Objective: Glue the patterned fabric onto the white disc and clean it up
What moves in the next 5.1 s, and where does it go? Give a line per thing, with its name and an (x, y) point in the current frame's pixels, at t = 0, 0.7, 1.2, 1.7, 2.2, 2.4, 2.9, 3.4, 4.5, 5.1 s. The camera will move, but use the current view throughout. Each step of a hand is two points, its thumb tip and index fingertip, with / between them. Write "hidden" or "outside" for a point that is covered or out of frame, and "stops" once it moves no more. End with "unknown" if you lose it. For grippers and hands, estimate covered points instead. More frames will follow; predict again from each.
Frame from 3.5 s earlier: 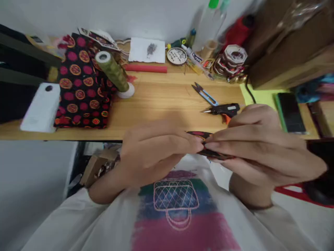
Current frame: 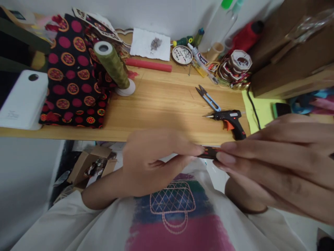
disc covered in black patterned fabric: (208, 152) (212, 155) (204, 140) (202, 136) (190, 123) (171, 120) (146, 119) (131, 78) (189, 84) (182, 86)
left hand: (196, 153)/(205, 160) (196, 155)/(205, 160) (184, 146)/(199, 155) (183, 149)/(199, 147) (177, 135)/(190, 139) (165, 118)/(165, 120) (141, 113)/(137, 111) (132, 90)/(132, 80) (190, 122)/(207, 108) (185, 123)/(198, 109)

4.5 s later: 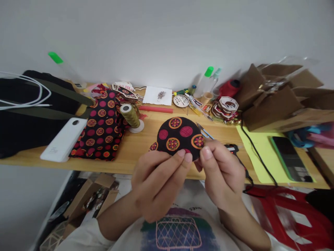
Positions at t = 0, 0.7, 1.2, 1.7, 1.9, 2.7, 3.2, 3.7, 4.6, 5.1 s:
disc covered in black patterned fabric: (178, 139) (174, 140) (175, 142) (169, 141) (152, 135) (148, 125) (150, 129) (153, 127) (141, 122) (139, 125)
left hand: (181, 166)/(190, 159) (178, 166)/(185, 158) (176, 169)/(184, 162) (171, 165)/(178, 161) (154, 148)/(161, 145) (149, 156)/(158, 148) (153, 166)/(164, 157) (153, 162)/(163, 153) (142, 145)/(148, 138) (140, 146)/(145, 141)
right hand: (201, 152)/(200, 168) (221, 169)/(216, 183) (204, 154)/(204, 161) (216, 132)/(217, 152) (173, 87)/(176, 98) (160, 109)/(165, 113) (159, 122)/(171, 124) (177, 108)/(186, 122) (171, 117)/(178, 122) (151, 120)/(154, 122)

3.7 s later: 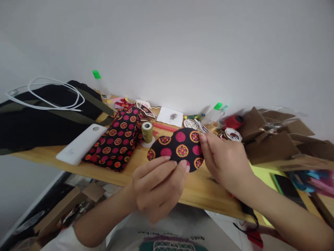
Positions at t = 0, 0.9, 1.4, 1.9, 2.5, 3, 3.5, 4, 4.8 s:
disc covered in black patterned fabric: (178, 150) (167, 143) (164, 146) (158, 139) (160, 135) (161, 135) (161, 137) (163, 139) (162, 141)
left hand: (181, 183)/(185, 175) (165, 164)/(172, 159) (162, 165)/(168, 160) (157, 156)/(162, 151) (164, 152)/(168, 149) (163, 154)/(169, 148) (166, 156)/(170, 151) (168, 160)/(173, 155) (165, 161)/(169, 158)
right hand: (199, 138)/(204, 151) (195, 146)/(199, 150) (176, 144)/(177, 145) (186, 136)/(194, 139) (178, 123)/(185, 136) (181, 133)/(185, 138) (180, 139)/(180, 137) (180, 138)/(183, 139) (193, 141)/(192, 144)

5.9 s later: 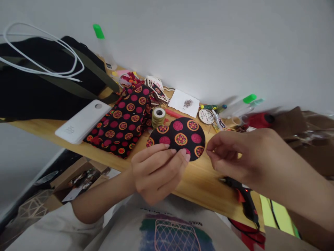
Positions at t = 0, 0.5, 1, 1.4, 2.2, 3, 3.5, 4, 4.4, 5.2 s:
disc covered in black patterned fabric: (179, 139) (179, 139) (181, 139) (182, 140) (179, 140) (181, 142) (180, 145) (168, 158) (170, 169) (188, 187)
left hand: (181, 168)/(186, 161) (179, 169)/(187, 162) (180, 167)/(189, 159) (182, 168)/(190, 162) (182, 171)/(186, 164) (182, 173)/(189, 167) (177, 168)/(185, 163) (158, 167)/(169, 170) (158, 177)/(169, 184) (186, 185)/(180, 176)
right hand: (214, 151)/(211, 158) (203, 146)/(207, 146) (213, 163)/(235, 178) (214, 150)/(209, 153) (208, 153)/(210, 153) (208, 150)/(211, 156) (209, 115)/(210, 121) unknown

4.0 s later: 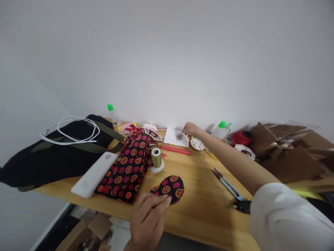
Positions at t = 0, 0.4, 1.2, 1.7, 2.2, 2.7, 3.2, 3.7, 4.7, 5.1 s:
disc covered in black patterned fabric: (169, 190) (172, 199) (195, 219) (228, 248) (199, 209) (202, 203) (202, 204) (199, 200) stops
black hot glue gun: (245, 206) (245, 206) (245, 206) (245, 206) (245, 206) (254, 207) (254, 208) (242, 206) (235, 210) (235, 210)
left hand: (162, 201)/(171, 201) (163, 210)/(173, 213) (192, 216)/(185, 208) (224, 235)/(216, 225) (202, 200)/(199, 197) (201, 200)/(206, 203) (204, 199)/(200, 201) (196, 195)/(195, 197) (194, 195)/(196, 197) (193, 195)/(196, 197)

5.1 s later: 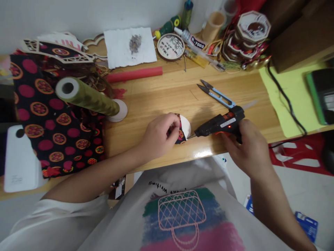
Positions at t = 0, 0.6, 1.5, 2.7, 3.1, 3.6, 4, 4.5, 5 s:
black hot glue gun: (226, 122) (228, 121) (223, 114) (221, 109) (220, 110) (222, 116) (223, 112) (223, 112) (220, 104)
right hand: (225, 134)/(232, 135) (225, 134)/(233, 135) (214, 127)/(229, 126) (219, 125)/(229, 125) (219, 126)/(231, 126) (222, 130)/(233, 131) (223, 127)/(233, 127) (220, 126)/(233, 126) (219, 122)/(230, 123)

